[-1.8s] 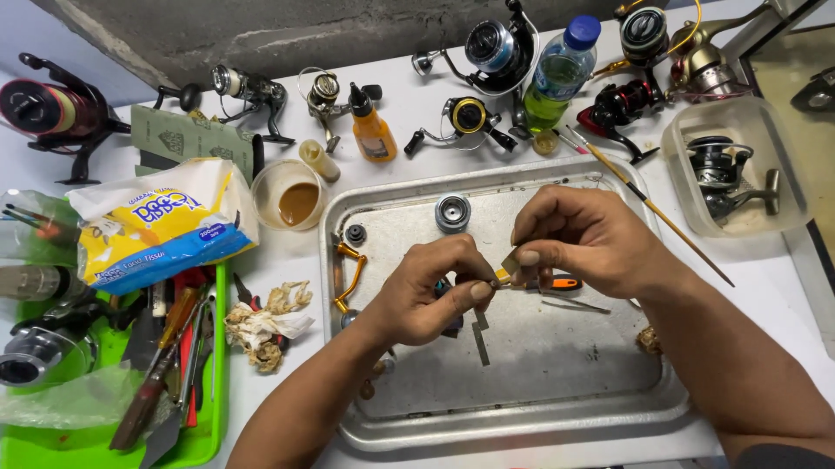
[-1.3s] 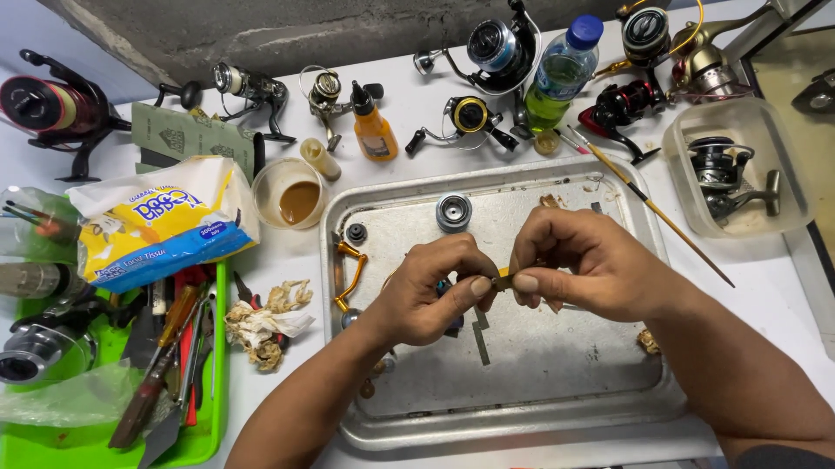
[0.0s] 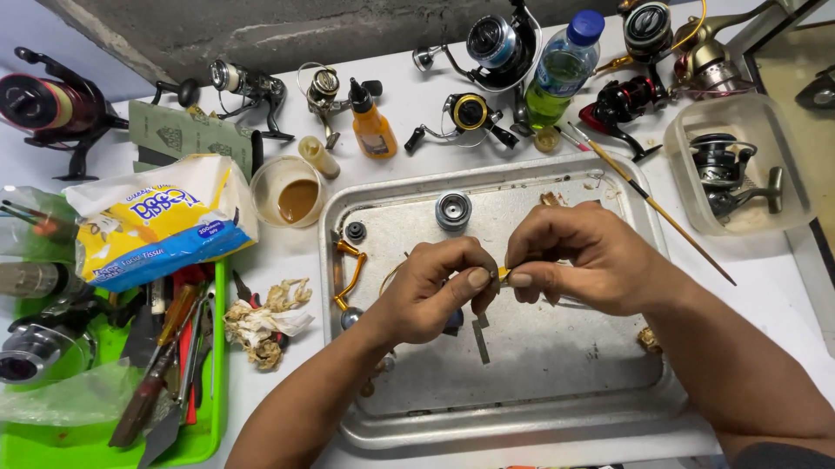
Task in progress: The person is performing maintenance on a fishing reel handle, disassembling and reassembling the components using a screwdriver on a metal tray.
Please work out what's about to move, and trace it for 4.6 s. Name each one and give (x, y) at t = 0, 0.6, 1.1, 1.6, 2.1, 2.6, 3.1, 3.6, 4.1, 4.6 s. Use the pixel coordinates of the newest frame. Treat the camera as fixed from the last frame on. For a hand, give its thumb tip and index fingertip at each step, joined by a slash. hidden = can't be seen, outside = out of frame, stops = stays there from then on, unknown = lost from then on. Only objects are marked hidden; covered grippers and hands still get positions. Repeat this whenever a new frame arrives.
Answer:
small dark piece of sandpaper: (504, 280) (508, 293) (509, 295) (509, 296) (511, 300) (510, 300) (524, 277) (504, 301) (512, 283) (508, 289)
left hand: (485, 274)/(497, 290) (504, 295)/(506, 312) (503, 297)/(508, 316) (505, 298)/(506, 315) (507, 302)/(510, 318) (509, 303)/(507, 320) (480, 287)/(497, 307) (504, 296)/(512, 304) (502, 295)/(505, 299) (492, 285)/(504, 288)
right hand: (512, 280)/(508, 268) (504, 310)/(519, 293) (503, 316)/(522, 299) (507, 313)/(523, 297) (508, 316)/(526, 300) (505, 319)/(527, 301) (524, 278)/(536, 280) (504, 307)/(525, 297) (515, 281)/(527, 280) (521, 296)/(532, 290)

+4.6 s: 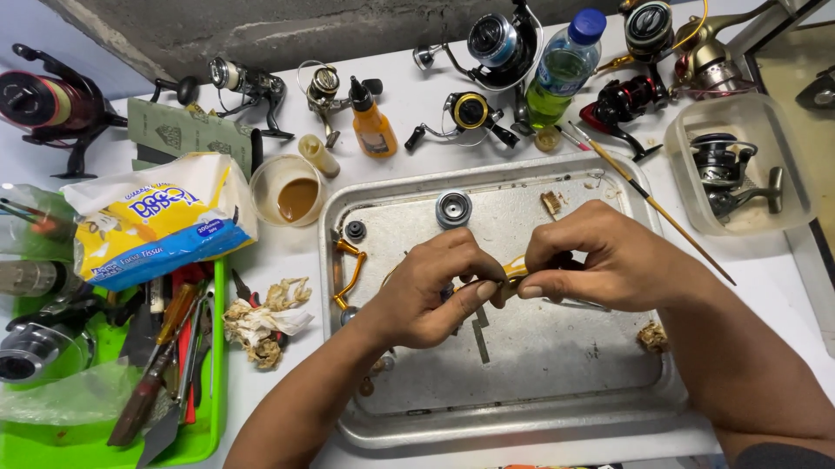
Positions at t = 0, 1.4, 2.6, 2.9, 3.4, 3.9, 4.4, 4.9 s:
small dark piece of sandpaper: (509, 288) (509, 297) (533, 281) (507, 298) (504, 305) (503, 306) (502, 305) (527, 267)
left hand: (493, 284)/(505, 287) (501, 292)/(506, 301) (495, 281)/(505, 296) (505, 287)/(507, 302) (503, 293)/(507, 312) (501, 285)/(506, 310) (503, 296)/(502, 315) (485, 281)/(499, 294)
right hand: (522, 295)/(533, 290) (507, 293)/(520, 285) (524, 295)/(528, 286) (501, 299)/(512, 288) (503, 293)/(516, 282) (504, 308)/(515, 297) (495, 316)/(513, 303) (528, 264)/(542, 262)

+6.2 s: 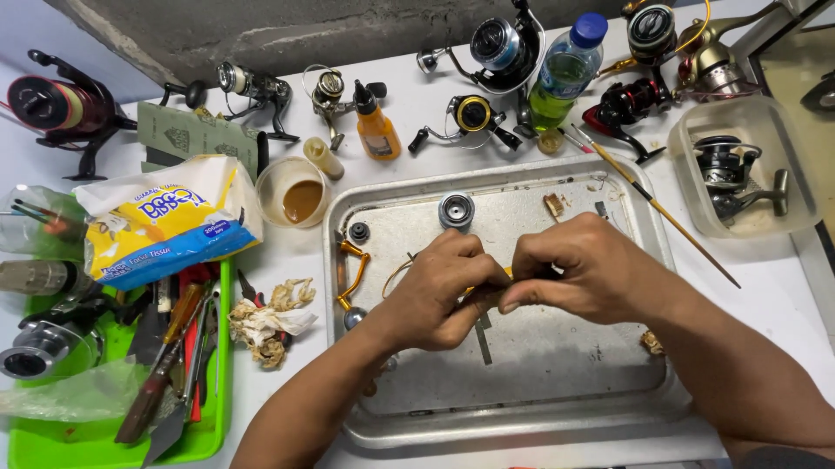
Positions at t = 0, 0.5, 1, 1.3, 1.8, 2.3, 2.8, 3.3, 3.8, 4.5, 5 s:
small dark piece of sandpaper: (498, 298) (496, 299) (526, 259) (492, 295) (498, 305) (527, 250) (494, 301) (501, 308) (521, 263) (494, 304) (520, 252)
left hand: (499, 290)/(503, 292) (501, 290)/(504, 291) (492, 281)/(502, 288) (501, 288)/(508, 287) (504, 296)/(507, 298) (494, 283)/(504, 289) (505, 290)/(510, 298) (504, 287)/(508, 301) (493, 276)/(504, 300) (504, 295)/(502, 313) (493, 290)/(506, 301)
right hand: (498, 299)/(516, 290) (495, 304)/(515, 292) (534, 260)/(551, 257) (494, 296)/(519, 285) (499, 306)/(519, 296) (535, 251)/(555, 250) (504, 290)/(510, 289) (503, 295)/(510, 296) (529, 258)/(535, 260) (501, 301)/(515, 298) (529, 247)/(533, 247)

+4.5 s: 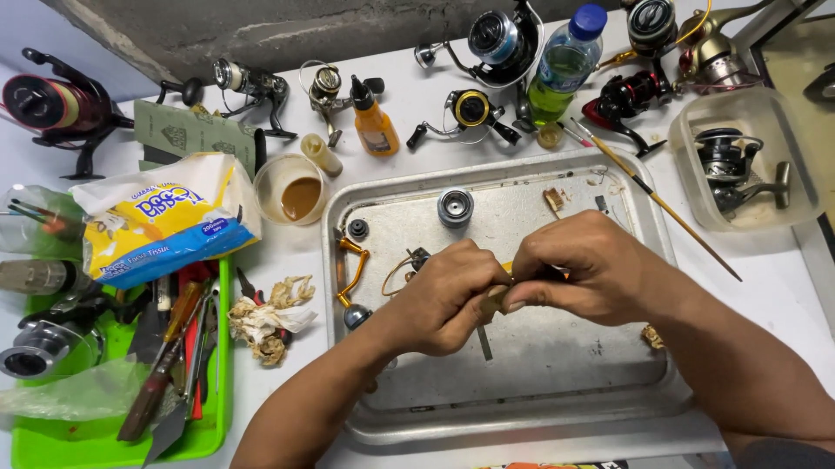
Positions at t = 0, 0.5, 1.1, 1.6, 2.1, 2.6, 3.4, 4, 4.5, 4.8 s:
small dark piece of sandpaper: (493, 300) (519, 247) (501, 281) (497, 289) (493, 292) (493, 296) (493, 290) (495, 296) (516, 246) (511, 254)
left hand: (503, 290)/(501, 308) (492, 286)/(505, 297) (490, 279)/(496, 281) (500, 291)/(498, 294) (500, 289)/(500, 294) (501, 291)/(501, 296) (499, 280)/(507, 293) (500, 290)/(503, 307) (490, 278)/(504, 289) (485, 270)/(495, 271)
right hand: (500, 296)/(514, 293) (528, 242)/(532, 242) (509, 288)/(512, 274) (504, 284)/(510, 270) (498, 290)/(498, 260) (494, 298)/(494, 267) (504, 281)/(500, 264) (507, 285)/(505, 268) (525, 242)/(527, 225) (523, 252)/(523, 243)

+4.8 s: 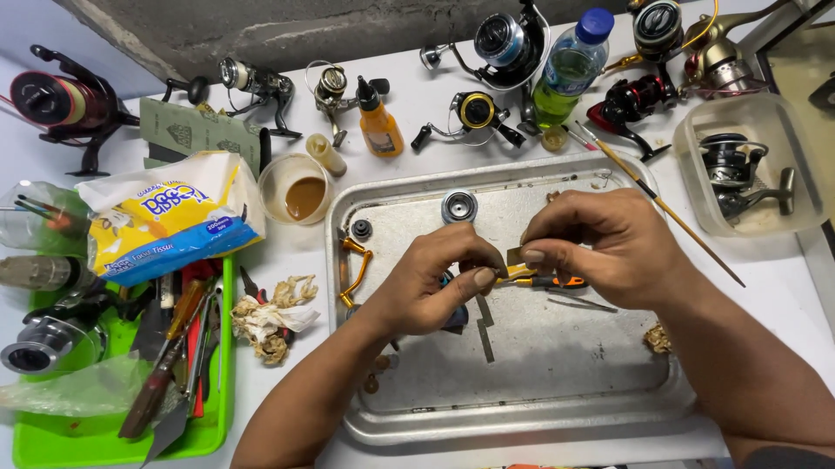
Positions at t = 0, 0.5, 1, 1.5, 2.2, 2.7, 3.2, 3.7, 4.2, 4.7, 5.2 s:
small dark piece of sandpaper: (515, 257) (489, 290) (517, 257) (491, 287) (512, 258) (492, 287) (499, 299) (504, 312) (496, 307) (495, 304) (500, 311)
left hand: (489, 272)/(499, 273) (504, 285)/(507, 284) (488, 270)/(500, 274) (506, 282)/(507, 282) (495, 281)/(504, 284) (497, 279)/(505, 291) (502, 295)/(498, 311) (504, 308)/(506, 325) (507, 300)/(503, 318) (504, 296)/(504, 318) (508, 301)/(501, 327)
right hand: (527, 255)/(527, 246) (499, 284)/(502, 269) (527, 252)/(525, 244) (502, 283)/(502, 268) (516, 252)/(514, 231) (502, 286)/(501, 274) (503, 299)/(495, 273) (508, 306)/(503, 286) (500, 304)/(499, 285) (497, 307)/(497, 281) (500, 312)/(493, 287)

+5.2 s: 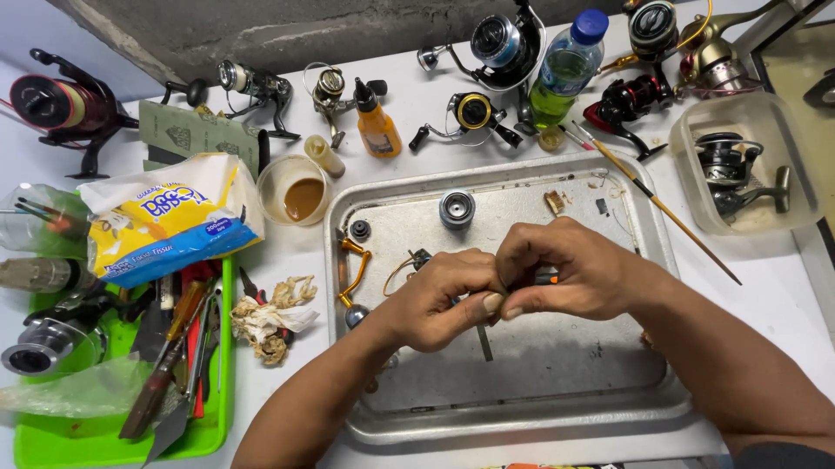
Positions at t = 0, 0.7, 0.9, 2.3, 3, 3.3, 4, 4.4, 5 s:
small dark piece of sandpaper: (497, 309) (491, 307) (489, 310) (502, 282) (498, 303) (518, 261) (494, 289) (497, 296) (515, 251)
left hand: (505, 298)/(498, 324) (504, 296)/(489, 327) (504, 295)/(486, 324) (481, 288)/(489, 307) (506, 299)/(496, 311) (490, 289)/(497, 299) (499, 291)/(497, 299) (498, 290)/(496, 299) (487, 272)/(502, 288)
right hand: (497, 309)/(490, 285) (497, 306)/(497, 289) (497, 307)/(495, 283) (507, 278)/(499, 270) (503, 301)/(501, 276) (521, 263)/(519, 246) (505, 284)/(502, 270) (500, 293)/(498, 270) (524, 244)/(520, 240)

